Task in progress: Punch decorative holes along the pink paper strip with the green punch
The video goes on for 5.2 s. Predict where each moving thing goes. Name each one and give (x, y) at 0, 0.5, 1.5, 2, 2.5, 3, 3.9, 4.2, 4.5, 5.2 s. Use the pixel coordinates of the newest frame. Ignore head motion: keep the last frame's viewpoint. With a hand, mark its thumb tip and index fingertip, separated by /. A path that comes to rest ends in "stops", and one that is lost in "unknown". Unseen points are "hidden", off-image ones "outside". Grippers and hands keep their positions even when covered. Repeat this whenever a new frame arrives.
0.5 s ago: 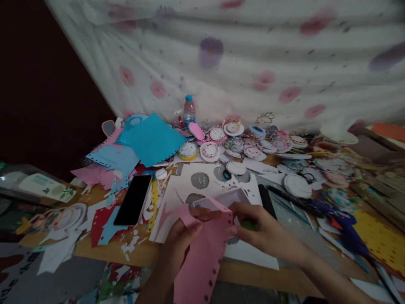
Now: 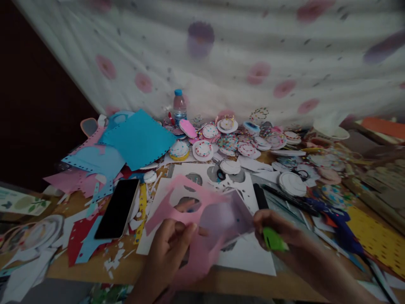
pink perforated paper strip: (199, 232) (200, 235) (209, 227) (210, 228) (213, 230) (224, 231) (210, 236) (212, 234) (215, 235) (217, 234)
green paper punch: (273, 240) (220, 212) (217, 210) (217, 212) (219, 210) (219, 210) (228, 211) (223, 207) stops
left hand: (196, 224)/(196, 231) (200, 215)/(199, 215) (210, 214)/(208, 213) (213, 219)/(210, 211) (215, 218)/(212, 213) (226, 217)/(222, 214) (203, 217)/(201, 205) (205, 217)/(197, 198) (208, 219)/(200, 199) (209, 219)/(203, 199)
right hand: (269, 235)/(257, 228) (220, 229)/(210, 215) (215, 215)/(216, 213) (217, 216)/(218, 215) (221, 211)/(217, 211) (217, 210)/(214, 212) (223, 216)/(221, 215) (222, 208)/(216, 206) (220, 206)/(216, 213) (221, 215)/(218, 215)

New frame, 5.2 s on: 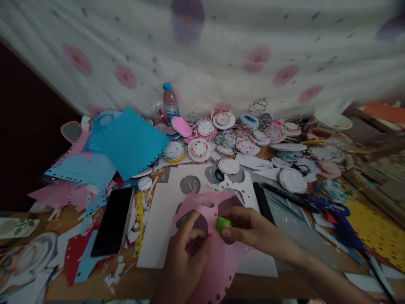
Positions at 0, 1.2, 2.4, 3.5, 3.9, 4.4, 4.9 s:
left hand: (210, 235)/(202, 210) (220, 240)/(219, 237) (206, 239)/(207, 226) (213, 235)/(212, 216) (212, 236)/(210, 216) (210, 233)/(209, 215) (212, 230)/(215, 229)
right hand: (223, 234)/(219, 230) (222, 244)/(221, 236) (225, 238)/(218, 228) (225, 236)/(219, 225) (227, 235)/(219, 225) (224, 236)/(218, 227) (223, 239)/(222, 232)

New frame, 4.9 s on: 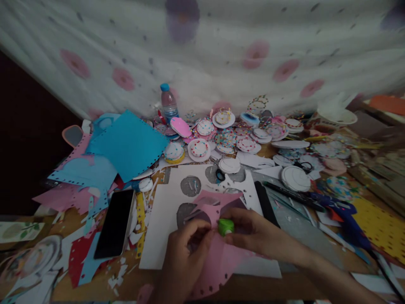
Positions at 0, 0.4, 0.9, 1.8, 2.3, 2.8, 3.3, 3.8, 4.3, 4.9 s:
pink perforated paper strip: (218, 252) (218, 253) (220, 257) (219, 253) (216, 241) (214, 250) (209, 245) (208, 205) (202, 202) (184, 190)
green paper punch: (226, 226) (225, 234) (225, 240) (227, 237) (223, 236) (228, 225) (233, 244) (234, 212) (232, 211) (218, 195)
shallow pale rectangular tray: (219, 222) (219, 222) (219, 222) (219, 222) (219, 222) (219, 222) (219, 222) (216, 238) (209, 232) (207, 232)
left hand: (212, 231)/(215, 230) (214, 229)/(218, 232) (215, 231)/(219, 233) (221, 237)/(222, 232) (233, 244)/(225, 244) (204, 241)/(200, 252) (202, 230)/(199, 243) (200, 260)/(200, 249) (192, 240)/(196, 237) (191, 196)/(186, 206)
right hand: (223, 241)/(223, 233) (222, 249)/(226, 241) (222, 253)/(224, 244) (222, 244)/(223, 233) (225, 242)/(221, 237) (226, 235)/(218, 225) (235, 260)/(221, 234) (231, 222)/(225, 207) (230, 221)/(224, 203) (221, 195)/(214, 195)

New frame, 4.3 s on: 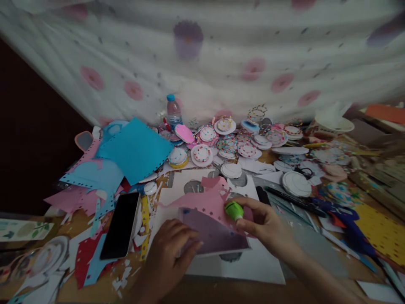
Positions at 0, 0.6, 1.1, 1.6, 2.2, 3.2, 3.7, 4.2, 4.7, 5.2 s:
pink perforated paper strip: (206, 203) (188, 192) (188, 195) (189, 196) (189, 198) (193, 205) (195, 210) (191, 211) (190, 207) (190, 237)
green paper punch: (234, 211) (221, 196) (220, 199) (218, 202) (217, 203) (218, 206) (215, 208) (216, 207) (222, 214) (220, 230)
left hand: (196, 238)/(200, 237) (195, 197)/(190, 208) (201, 203)/(200, 193) (201, 202)/(200, 194) (203, 206)/(204, 197) unknown
right hand: (232, 220)/(227, 205) (223, 196)/(217, 196) (221, 201)/(217, 201) (217, 206)/(217, 203) (215, 207)/(215, 205) (215, 216)/(209, 204) (213, 218)/(207, 205) (216, 218)/(208, 204) (218, 219)/(210, 211) (217, 236)/(205, 223)

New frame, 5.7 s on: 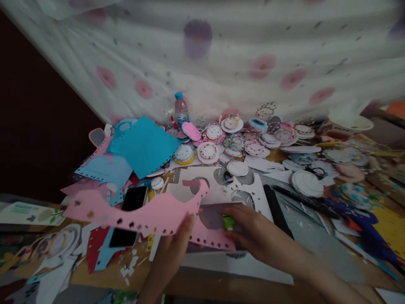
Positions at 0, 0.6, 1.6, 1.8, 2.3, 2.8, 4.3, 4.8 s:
pink perforated paper strip: (171, 215) (182, 217) (190, 211) (195, 207) (196, 204) (197, 207) (172, 229) (201, 229)
green paper punch: (228, 222) (248, 202) (224, 223) (223, 230) (222, 227) (223, 229) (261, 211) (229, 231)
left hand: (190, 222)/(188, 209) (204, 230)/(201, 216) (213, 231)/(209, 223) (212, 230)/(210, 224) (211, 229)/(212, 229) (221, 237)/(214, 218) (174, 232)/(171, 237) (202, 236)/(198, 220)
right hand: (230, 233)/(219, 218) (251, 207)/(238, 195) (221, 231)/(213, 217) (219, 245)/(213, 231) (218, 244)/(210, 226) (218, 237)/(211, 228) (258, 219)/(254, 204) (226, 243)/(219, 232)

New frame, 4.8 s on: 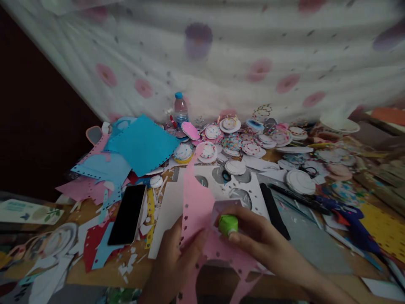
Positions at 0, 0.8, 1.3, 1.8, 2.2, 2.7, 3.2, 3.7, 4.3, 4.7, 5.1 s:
pink perforated paper strip: (201, 224) (210, 220) (213, 219) (215, 218) (218, 218) (223, 220) (221, 224) (217, 220) (204, 220) (213, 220) (217, 217)
green paper punch: (228, 225) (231, 229) (229, 232) (226, 234) (224, 238) (226, 239) (226, 242) (223, 232) (236, 209) (227, 224) (228, 222)
left hand: (203, 231)/(198, 216) (212, 231)/(212, 215) (212, 234)/(205, 216) (209, 229)/(203, 214) (213, 226)/(212, 231) (217, 227)/(216, 236) (235, 264)/(225, 224) (218, 230)/(217, 243) (203, 220)/(203, 225) (213, 225)/(214, 224) (215, 226)/(217, 227)
right hand: (226, 235)/(219, 226) (229, 231)/(220, 225) (228, 236)/(219, 229) (223, 242)/(219, 240) (222, 245)/(219, 241) (223, 252)/(215, 234) (230, 251)/(221, 243) (219, 242)/(210, 229) (231, 214)/(226, 206) (225, 227)/(218, 221) (225, 225)/(222, 221)

